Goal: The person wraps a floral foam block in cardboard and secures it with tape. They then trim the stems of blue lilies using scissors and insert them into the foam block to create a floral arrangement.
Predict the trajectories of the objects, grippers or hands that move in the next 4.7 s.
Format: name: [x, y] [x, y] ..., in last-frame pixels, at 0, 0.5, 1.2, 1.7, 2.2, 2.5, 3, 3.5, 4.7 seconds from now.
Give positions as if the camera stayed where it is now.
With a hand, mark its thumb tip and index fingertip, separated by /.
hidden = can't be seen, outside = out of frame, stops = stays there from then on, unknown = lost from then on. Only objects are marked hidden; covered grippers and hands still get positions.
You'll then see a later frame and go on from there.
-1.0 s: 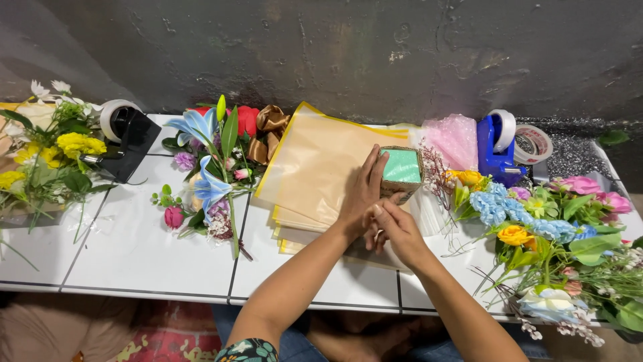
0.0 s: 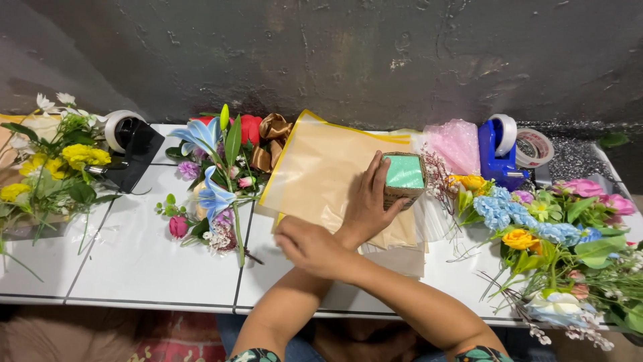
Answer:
white blossom sprig: [220, 238] [220, 238] [275, 239] [287, 255] [261, 201] [223, 215] [202, 227] [362, 152] [445, 154]
short-stemmed blue lily: [214, 197] [214, 197] [218, 211] [261, 220] [269, 225] [245, 223] [233, 242] [249, 247] [249, 247]
left hand: [406, 200]/[389, 158] [406, 200]/[389, 159] [407, 201]/[390, 160] [406, 200]/[393, 160] [407, 200]/[393, 160] [405, 200]/[391, 159] [404, 198]/[390, 158] [406, 199]/[396, 173] [401, 196]/[395, 165]
right hand: [275, 238]/[280, 237] [247, 267]/[249, 252] [307, 215]/[305, 216] [314, 232]/[307, 228] [285, 215]/[290, 204] [256, 223]/[261, 215] [237, 226]/[242, 220] [380, 178]/[381, 181] [435, 188]/[433, 185]

